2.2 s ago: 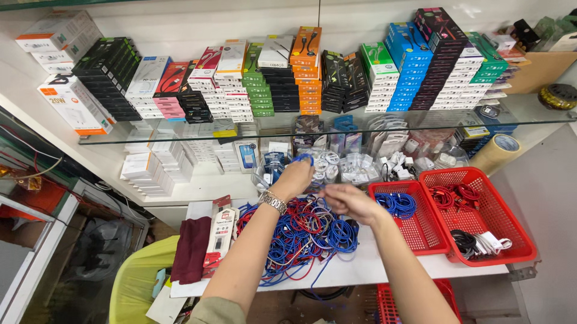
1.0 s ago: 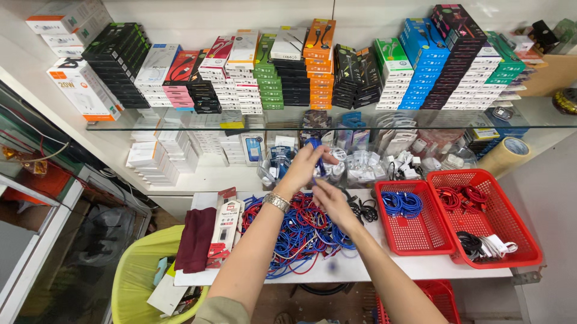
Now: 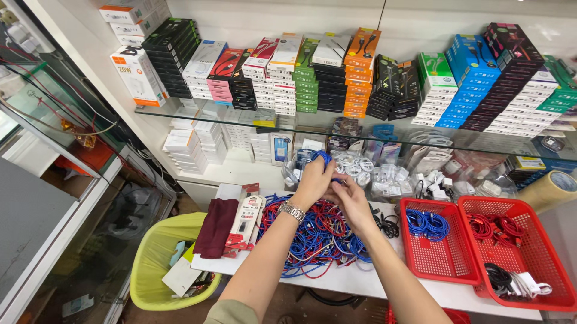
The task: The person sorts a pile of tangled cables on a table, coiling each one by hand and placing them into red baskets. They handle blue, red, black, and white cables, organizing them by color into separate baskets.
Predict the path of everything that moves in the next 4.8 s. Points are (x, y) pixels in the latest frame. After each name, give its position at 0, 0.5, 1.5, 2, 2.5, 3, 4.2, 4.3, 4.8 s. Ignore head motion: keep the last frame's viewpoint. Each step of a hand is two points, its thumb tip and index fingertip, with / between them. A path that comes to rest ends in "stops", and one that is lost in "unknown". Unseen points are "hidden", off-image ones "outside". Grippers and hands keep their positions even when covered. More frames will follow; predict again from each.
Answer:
blue cable: (322, 160) (354, 185) (432, 228) (426, 228) (417, 225) stops
red cable: hidden hidden hidden hidden hidden (316, 204) (381, 139) (357, 150) (337, 163)
left hand: (335, 160)/(328, 166) (354, 171)/(360, 187) (419, 230)/(419, 218) (420, 232)/(422, 221) (367, 202)/(372, 199) (305, 197)/(311, 195) (340, 159)/(349, 165) (362, 168)/(364, 178) (322, 146)/(330, 151)
right hand: (336, 185)/(331, 179) (358, 187)/(355, 180) (444, 236)/(443, 234) (433, 233)/(437, 240) (388, 203)/(385, 199) (330, 218)/(331, 214) (399, 166)/(388, 165) (375, 175)/(365, 175) (398, 218)/(394, 227)

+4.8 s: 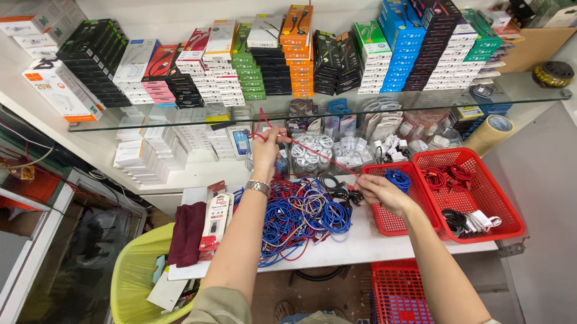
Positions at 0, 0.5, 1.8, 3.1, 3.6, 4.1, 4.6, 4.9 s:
red cable: (293, 142) (322, 159) (300, 157) (313, 167) (327, 163) (325, 162) (327, 161) (331, 149)
left hand: (276, 128)/(284, 131) (321, 152)/(317, 165) (269, 188)/(262, 174) (309, 148)/(316, 152) (318, 159)/(325, 167) (319, 158)/(321, 177) (321, 155)/(318, 172) (324, 137)/(332, 143)
right hand: (359, 182)/(357, 191) (322, 160)/(320, 144) (311, 160)/(308, 157) (313, 181)/(309, 187) (341, 154)/(337, 157) (347, 152)/(341, 157) (343, 158)/(339, 165) (344, 158)/(338, 159)

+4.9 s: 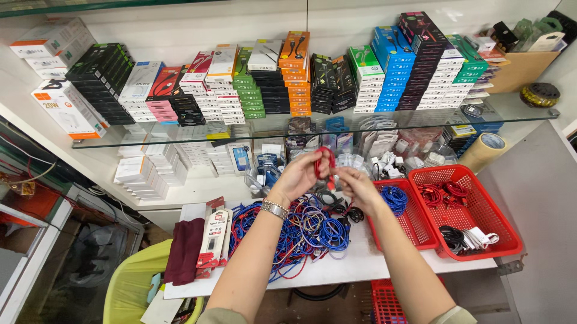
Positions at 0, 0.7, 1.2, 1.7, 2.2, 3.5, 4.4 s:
red cable: (325, 164) (332, 174) (320, 181) (324, 170) (322, 176) (410, 191) (434, 191)
left hand: (317, 152)/(326, 158) (327, 160)/(325, 174) (321, 170)/(320, 182) (327, 171)/(323, 160) (318, 180)/(314, 163) (402, 190)/(403, 179) (421, 187)/(421, 185)
right hand: (338, 173)/(332, 174) (346, 169)/(340, 170) (325, 178)/(327, 179) (333, 168)/(330, 172) (329, 172)/(330, 166) (422, 198)/(419, 192) (430, 195)/(439, 198)

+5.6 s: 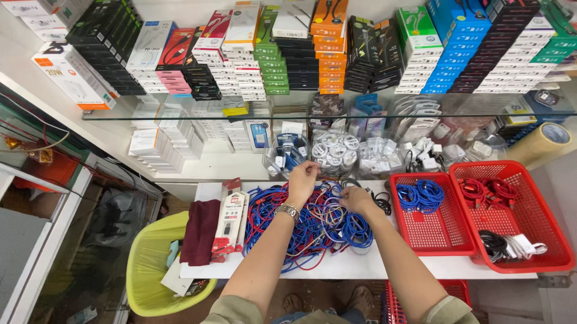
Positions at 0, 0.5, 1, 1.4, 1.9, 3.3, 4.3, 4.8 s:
lavender cable: (332, 207) (342, 200) (368, 158) (393, 172) (420, 180) (373, 160) (420, 194) (377, 175)
left hand: (315, 166)/(318, 166) (324, 198)/(325, 195) (343, 192)/(340, 184) (357, 192)/(353, 174) (388, 190)/(383, 195) (357, 177)/(363, 178) (338, 173)/(344, 181) (328, 183)/(335, 192)
right hand: (339, 201)/(341, 196) (361, 175)/(365, 175) (387, 142)/(389, 142) (426, 145)/(414, 144) (462, 141)/(450, 142) (401, 122)/(389, 142) (421, 198)/(408, 192) (387, 156)/(377, 162)

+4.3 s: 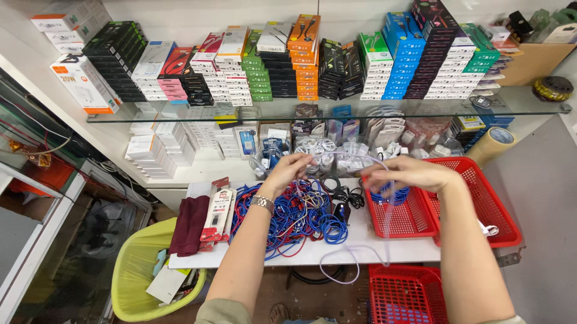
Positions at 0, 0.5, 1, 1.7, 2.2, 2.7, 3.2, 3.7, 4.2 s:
lavender cable: (374, 167) (342, 156) (318, 169) (326, 161) (299, 179) (318, 174) (320, 181) (301, 174) (314, 178)
left hand: (311, 156)/(317, 164) (303, 165)/(309, 173) (299, 160)/(311, 169) (309, 160)/(318, 175) (296, 146)/(306, 153) (312, 151)/(314, 161) (309, 162)/(313, 178) (300, 141)/(313, 144) (315, 172)/(319, 185)
right hand: (375, 169)/(367, 168) (351, 142)/(344, 149) (326, 162)/(329, 163) (328, 151)/(328, 149) (303, 193)/(300, 203) (325, 162)/(315, 156) (320, 168)/(319, 174) (302, 195)/(293, 204) (322, 173)/(318, 175)

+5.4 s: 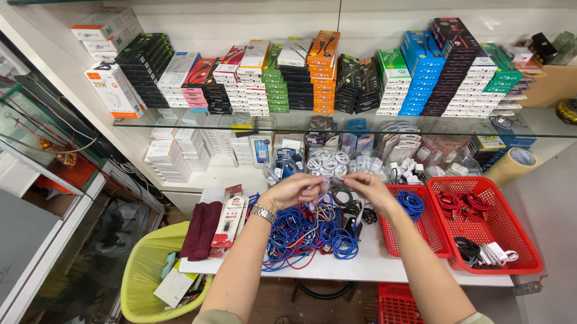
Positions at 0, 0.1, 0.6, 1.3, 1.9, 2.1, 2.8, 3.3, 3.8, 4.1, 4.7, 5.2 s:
lavender cable: (323, 186) (320, 180) (316, 179) (326, 183) (328, 190) (333, 189) (327, 181) (325, 180) (320, 177) (325, 173) (324, 176) (322, 177)
left hand: (320, 175)/(323, 190) (318, 166)/(326, 179) (317, 168)/(317, 174) (324, 174)/(323, 177) (323, 185)/(320, 180) (328, 182)/(331, 182) (322, 176)/(318, 177) (321, 173)/(329, 178) (317, 170)/(311, 169) (324, 169)/(317, 169) (321, 172)/(319, 172) (318, 170)/(315, 169)
right hand: (344, 182)/(339, 181) (333, 192)/(327, 192) (320, 191)/(318, 184) (330, 181)/(331, 179) (335, 174)/(339, 171) (346, 167)/(349, 166) (328, 182)/(334, 174) (335, 184)/(333, 176) (350, 177)/(342, 178) (330, 178)/(333, 179) (328, 183)/(325, 174) (340, 181)/(336, 177)

